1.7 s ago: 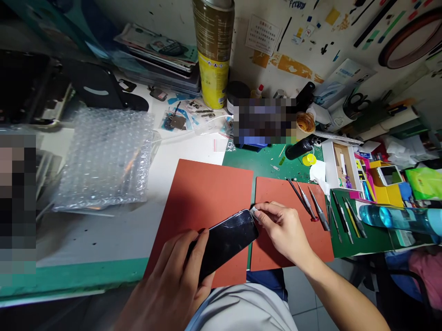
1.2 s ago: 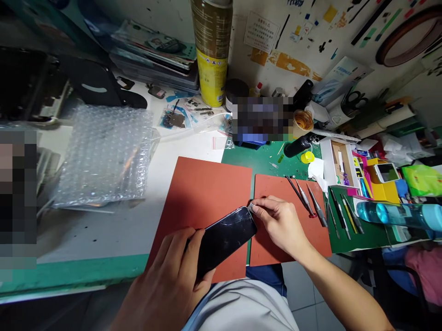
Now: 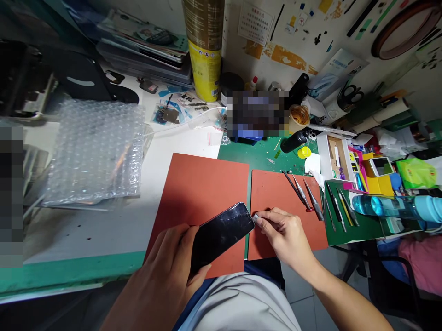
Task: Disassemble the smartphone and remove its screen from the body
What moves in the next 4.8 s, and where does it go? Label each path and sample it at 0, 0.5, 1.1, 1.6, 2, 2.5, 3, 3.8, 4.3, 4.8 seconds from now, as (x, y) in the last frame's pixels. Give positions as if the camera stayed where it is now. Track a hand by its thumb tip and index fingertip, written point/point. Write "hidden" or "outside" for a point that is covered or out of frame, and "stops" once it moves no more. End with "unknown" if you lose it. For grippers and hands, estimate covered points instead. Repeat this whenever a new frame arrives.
small razor blade: (256, 218) (254, 217) (256, 218) (251, 209) (251, 207) (255, 204) (267, 208) stops
left hand: (200, 253)/(202, 230) (194, 253)/(204, 235) (198, 254)/(206, 241) (199, 252)/(203, 242) (201, 251)/(202, 247) (201, 253)/(202, 240) (202, 256)/(203, 239) (281, 272)/(326, 267) unknown
right hand: (260, 218)/(251, 220) (260, 221)/(250, 219) (262, 218)/(252, 216) (255, 211)/(246, 209) (254, 208)/(246, 210) (260, 205)/(253, 208) (279, 223)/(274, 227) (340, 312)/(313, 288) unknown

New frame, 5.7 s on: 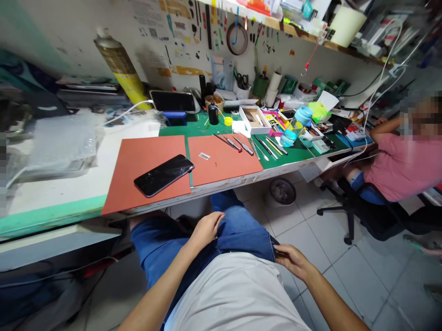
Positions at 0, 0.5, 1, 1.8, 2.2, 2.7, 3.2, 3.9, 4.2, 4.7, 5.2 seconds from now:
smartphone with colorful display: (274, 244) (262, 192) (183, 172) (168, 165) (167, 166) (166, 164) (165, 166) (165, 167) (168, 168) (169, 168) (164, 167)
left hand: (229, 217)/(226, 213) (226, 197)/(243, 193) (165, 168)/(186, 161) (148, 162)/(168, 154) (147, 165)/(165, 154) (146, 164)/(165, 154) (144, 165)/(163, 155) (145, 167)/(162, 156) (148, 168)/(165, 158) (149, 169)/(166, 160) (145, 167)/(163, 157)
right hand: (267, 236)/(264, 239) (273, 218)/(265, 204) (191, 200)/(189, 187) (194, 193)/(187, 194) (183, 203)/(178, 202) (182, 194)/(176, 194) (188, 198)/(180, 199) (183, 186)/(173, 185) (172, 172)/(169, 168) (169, 171)/(171, 167) (179, 190)/(173, 195)

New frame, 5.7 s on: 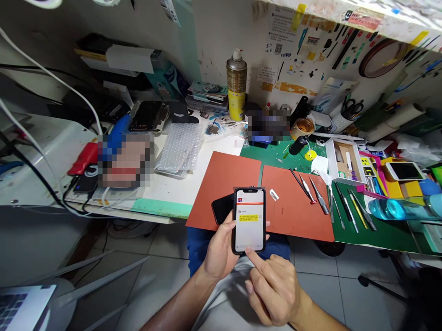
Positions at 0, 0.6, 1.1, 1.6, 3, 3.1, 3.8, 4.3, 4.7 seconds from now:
left hand: (237, 218)/(250, 203) (237, 218)/(249, 203) (236, 219)/(249, 204) (242, 231)/(248, 202) (251, 235)/(250, 204) (250, 233)/(250, 205) (243, 228)/(249, 203) (243, 228)/(249, 206) (245, 243)/(252, 208)
right hand: (254, 283)/(247, 280) (253, 284)/(246, 280) (253, 284)/(246, 278) (254, 279)/(248, 277) (263, 276)/(253, 268) (260, 274)/(252, 267) (263, 276)/(253, 269) (261, 276)/(252, 269) (252, 268)/(244, 250)

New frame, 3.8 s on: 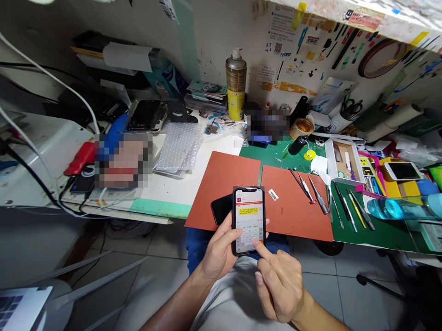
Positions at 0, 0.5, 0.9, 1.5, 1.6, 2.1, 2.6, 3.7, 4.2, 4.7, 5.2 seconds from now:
left hand: (242, 228)/(248, 203) (242, 228)/(249, 206) (245, 243)/(251, 208) (247, 238)/(251, 206) (249, 242)/(253, 206) (249, 246)/(253, 206) (249, 231)/(249, 202) (248, 239)/(249, 204) (245, 230)/(250, 204) (243, 232)/(248, 204) (240, 224)/(248, 202)
right hand: (262, 276)/(252, 269) (261, 276)/(251, 269) (251, 268)/(244, 251) (261, 277)/(251, 270) (258, 272)/(249, 260) (253, 267)/(245, 249) (263, 276)/(253, 271) (264, 262)/(255, 253) (264, 271)/(255, 266) (263, 256)/(257, 248) (264, 261)/(260, 262)

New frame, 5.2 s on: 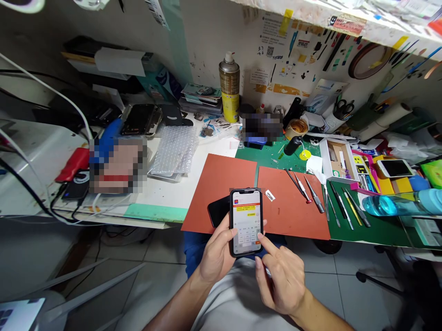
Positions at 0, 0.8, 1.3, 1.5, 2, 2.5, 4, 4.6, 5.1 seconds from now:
left hand: (237, 226)/(245, 204) (233, 218)/(242, 201) (234, 218)/(247, 206) (232, 218)/(246, 204) (232, 216)/(245, 201) (233, 215)/(245, 204) (234, 209)/(249, 203) stops
right hand: (261, 262)/(257, 263) (259, 259)/(256, 260) (249, 250)/(262, 235) (248, 254)/(263, 231) (260, 239)/(268, 222) (246, 245)/(267, 214) (260, 242)/(271, 217) stops

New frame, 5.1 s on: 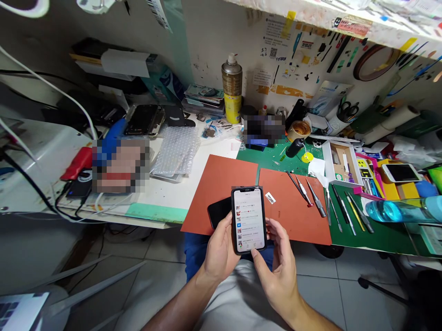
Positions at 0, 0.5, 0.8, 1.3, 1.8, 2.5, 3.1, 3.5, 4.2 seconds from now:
black smartphone with cracked screen: (222, 210) (222, 210) (222, 210) (222, 210) (222, 210) (229, 212) (256, 224) (247, 224) (241, 219)
smartphone with colorful display: (249, 221) (249, 220) (253, 218) (309, 202) (369, 169) (351, 175) stops
left hand: (233, 211)/(251, 205) (233, 210)/(251, 205) (235, 211)/(249, 207) (250, 217)/(251, 211) (212, 227)/(210, 222) (220, 223)/(218, 197) (248, 257)/(226, 218) (209, 203)/(231, 189) (208, 208)/(221, 193)
right hand: (257, 248)/(269, 221) (258, 244)/(269, 221) (247, 243)/(269, 214) (283, 215)/(307, 188) (351, 173)/(380, 167) (261, 238)/(258, 244) (253, 225)/(252, 217) (246, 228)/(243, 218) (229, 242)/(237, 217)

